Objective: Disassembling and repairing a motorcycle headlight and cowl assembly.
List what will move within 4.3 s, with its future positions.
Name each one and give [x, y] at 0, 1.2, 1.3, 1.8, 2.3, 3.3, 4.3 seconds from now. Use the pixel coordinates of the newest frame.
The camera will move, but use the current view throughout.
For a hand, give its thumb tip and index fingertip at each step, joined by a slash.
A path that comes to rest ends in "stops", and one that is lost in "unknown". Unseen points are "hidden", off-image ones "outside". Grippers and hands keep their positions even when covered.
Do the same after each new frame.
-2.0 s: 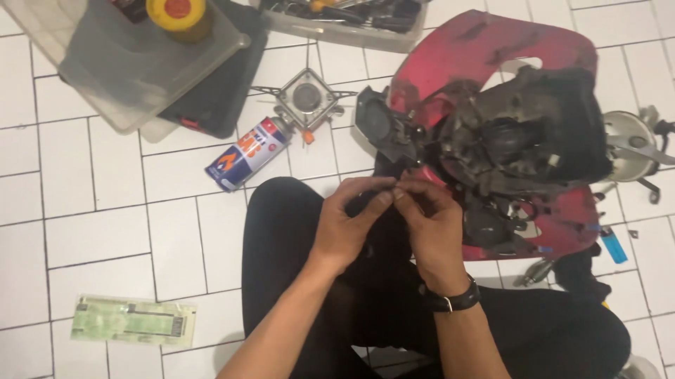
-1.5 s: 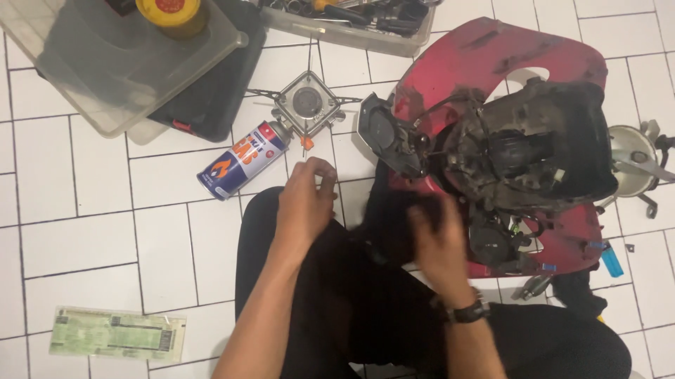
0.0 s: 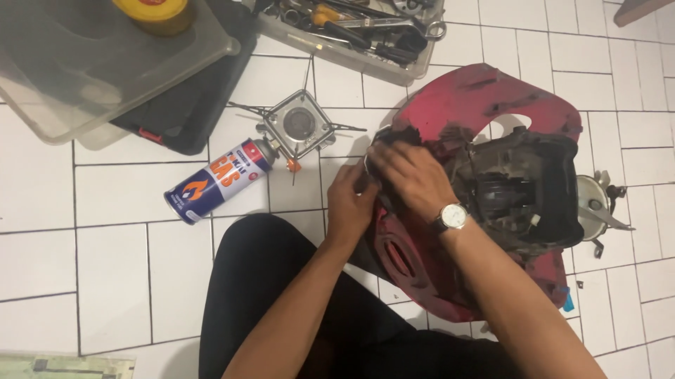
black cloth rag: [399, 142] [673, 340] [673, 343] [507, 169] [478, 168] [483, 149] [459, 172]
left hand: [378, 179]/[373, 157] [354, 198]/[347, 201] [357, 204]/[335, 198] [478, 237]/[457, 181] [462, 211]/[448, 164] [452, 209]/[444, 160] [449, 207]/[442, 158]
right hand: [395, 172]/[377, 148] outside outside [539, 192]/[557, 159] [482, 192]/[482, 169] [507, 152]/[497, 150] [470, 162]/[460, 160]

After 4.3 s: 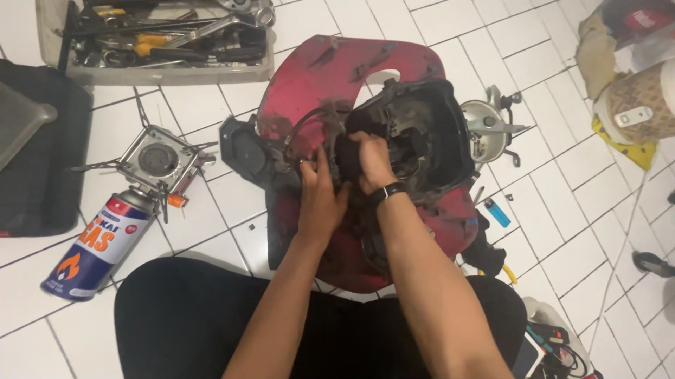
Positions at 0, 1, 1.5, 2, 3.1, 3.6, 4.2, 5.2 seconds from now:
black cloth rag: [356, 142] [367, 114] [363, 116] [362, 121] [447, 109] [553, 223] [518, 235] [518, 235]
black cloth rag: [483, 251] [483, 251] [483, 251] [483, 251] [483, 251] [483, 251] [571, 191] [431, 134]
left hand: [346, 185]/[317, 143] [349, 180]/[314, 141] [349, 179]/[313, 140] [352, 178]/[312, 138] [432, 118]/[448, 109] [468, 189]/[448, 155] [353, 192]/[328, 161] [383, 188]/[355, 119]
right hand: [354, 132]/[348, 132] [350, 138]/[365, 125] [348, 144]/[356, 129] [353, 144]/[357, 126] [440, 128]/[444, 114] [565, 207]/[572, 206] [579, 185]/[603, 181] [425, 118]/[415, 102]

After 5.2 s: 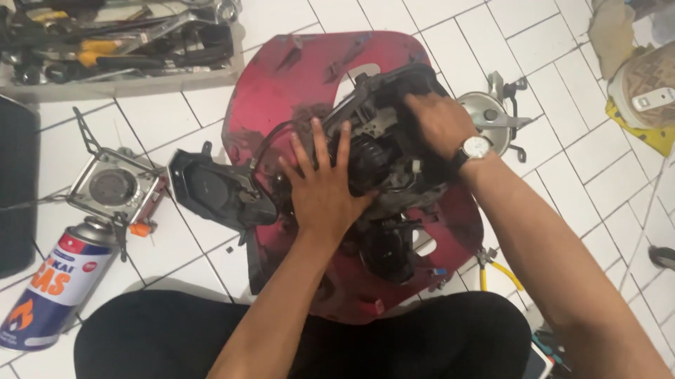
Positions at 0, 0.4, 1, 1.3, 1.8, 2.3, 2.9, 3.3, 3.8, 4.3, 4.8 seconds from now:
black headlight housing: [385, 145] [380, 149] [387, 149] [387, 150] [403, 153] [414, 171] [473, 209] [473, 209] [473, 209] [384, 161] [366, 157]
black turn signal housing: [214, 191] [214, 191] [214, 191] [214, 191] [214, 191] [214, 191] [214, 191] [214, 191] [214, 191] [213, 178] [215, 174]
black turn signal housing: [387, 248] [387, 248] [387, 248] [387, 248] [387, 248] [387, 248] [387, 248] [387, 248] [387, 248] [381, 232] [382, 229]
black cloth rag: [427, 132] [418, 117] [426, 119] [433, 170] [435, 191] [529, 194] [566, 197] [581, 202] [529, 211] [493, 203] [493, 203]
left hand: [375, 195]/[342, 122] [371, 197]/[343, 123] [368, 196]/[342, 125] [369, 197]/[345, 123] [373, 192]/[353, 119] [390, 185]/[355, 118] [542, 178]/[536, 171] [611, 200]/[593, 189] [449, 354]/[442, 292] [297, 271]/[322, 248] [323, 269]/[336, 256]
right hand: [420, 113]/[410, 96] [419, 113]/[413, 105] [432, 110]/[422, 101] [445, 167]/[455, 164] [445, 202]/[448, 192] [537, 201]/[548, 190] [616, 177]/[586, 183] [633, 194]/[604, 190] [529, 215]/[561, 214] [420, 233]/[433, 226] [370, 258]/[399, 232]

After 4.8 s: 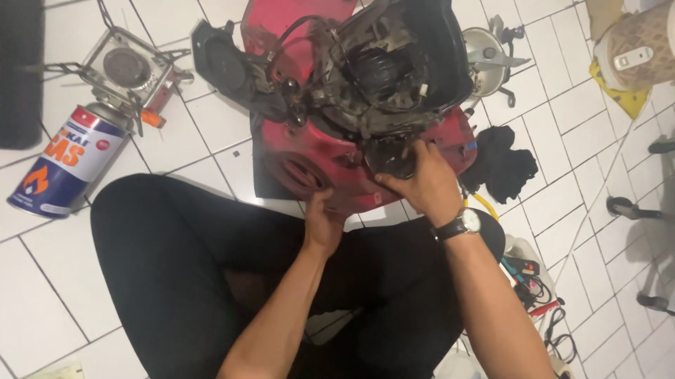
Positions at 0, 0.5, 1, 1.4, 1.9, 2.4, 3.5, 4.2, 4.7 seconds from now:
red motorcycle cowl: [353, 95] [345, 111] [354, 94] [365, 99] [367, 98] [371, 104] [408, 103] [357, 112] [363, 109]
black headlight housing: [392, 65] [377, 78] [390, 71] [404, 87] [417, 82] [425, 93] [437, 97] [394, 96] [390, 105]
black turn signal housing: [232, 68] [218, 67] [264, 86] [271, 83] [266, 89] [263, 79] [263, 67] [251, 70] [266, 73]
black turn signal housing: [390, 156] [407, 162] [410, 168] [410, 174] [399, 181] [398, 180] [416, 191] [396, 173] [395, 187]
left hand: [328, 190]/[342, 180] [340, 205]/[340, 184] [342, 208]/[346, 187] [340, 209]/[339, 185] [336, 210]/[335, 189] [327, 209]/[336, 198] [327, 217]/[332, 191] [324, 217]/[319, 187] [323, 223]/[318, 192]
right hand: [379, 178]/[410, 155] [408, 188]/[428, 166] [474, 79]/[493, 76] [449, 55]/[468, 61] [481, 50]/[491, 44] [492, 66]/[495, 63] [505, 82]/[506, 85] [425, 189]/[438, 163] [423, 93]/[449, 88]

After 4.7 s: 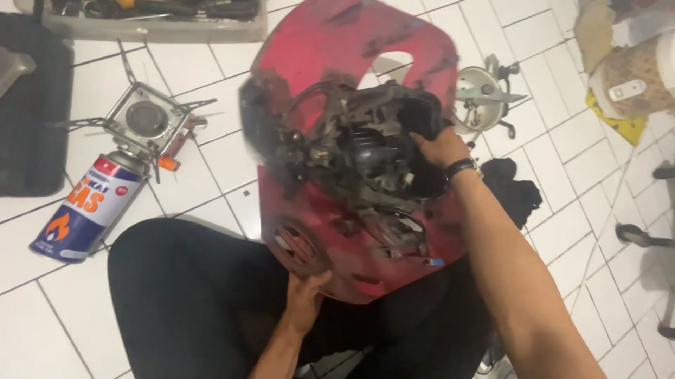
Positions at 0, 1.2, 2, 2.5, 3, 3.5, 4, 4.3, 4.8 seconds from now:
red motorcycle cowl: [359, 153] [396, 150] [366, 153] [356, 152] stops
black headlight housing: [385, 147] [440, 134] [488, 126] [511, 165] [512, 190] [493, 199] [460, 185] [445, 188] [440, 182]
black turn signal housing: [266, 126] [260, 108] [287, 101] [370, 98] [382, 99] [380, 77] [383, 70] [382, 78] [367, 92]
black turn signal housing: [392, 230] [398, 237] [375, 230] [379, 229] [385, 239] [373, 240] [374, 240] [374, 244] [370, 239]
left hand: [322, 271]/[317, 238] [317, 266]/[324, 231] [327, 259]/[329, 240] [298, 175]/[287, 146] [363, 92]/[345, 81] [376, 47]/[380, 44] [370, 77]/[382, 38] [371, 70]/[381, 45] [347, 85]/[340, 65]
right hand: [416, 136]/[441, 130] [498, 133]/[509, 114] [562, 125]/[566, 121] [582, 182]/[569, 176] [560, 205]/[572, 203] [547, 213]/[562, 213] [511, 197]/[522, 191] [499, 193]/[507, 187] [493, 192]/[500, 183]

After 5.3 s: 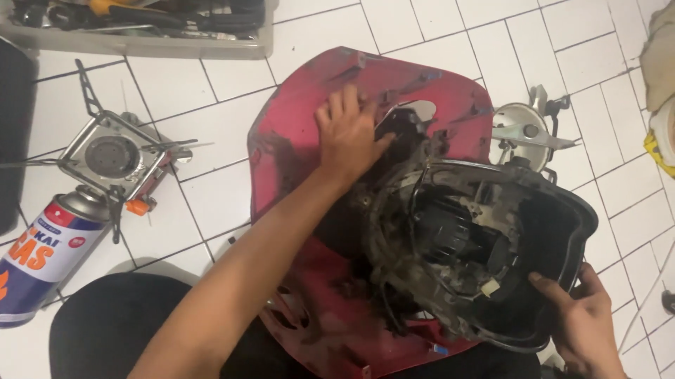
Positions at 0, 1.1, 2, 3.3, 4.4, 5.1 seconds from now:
black headlight housing: [480, 251] [453, 284] [407, 301] [421, 277] [428, 272] [445, 269]
black turn signal housing: [399, 135] [492, 126] [443, 120] [420, 125] [416, 105] [394, 164]
black turn signal housing: [388, 300] hidden hidden [297, 330] [304, 318] [318, 309]
left hand: [395, 141]/[373, 110] [460, 86]/[500, 83] [467, 88]/[492, 51] [419, 111]/[416, 84] [386, 114]/[402, 51] [363, 173]/[378, 143]
right hand: [539, 279]/[552, 267] [520, 295]/[537, 276] [488, 323]/[502, 312] [490, 315]/[502, 301] [496, 311]/[510, 299] [504, 310]/[520, 299]

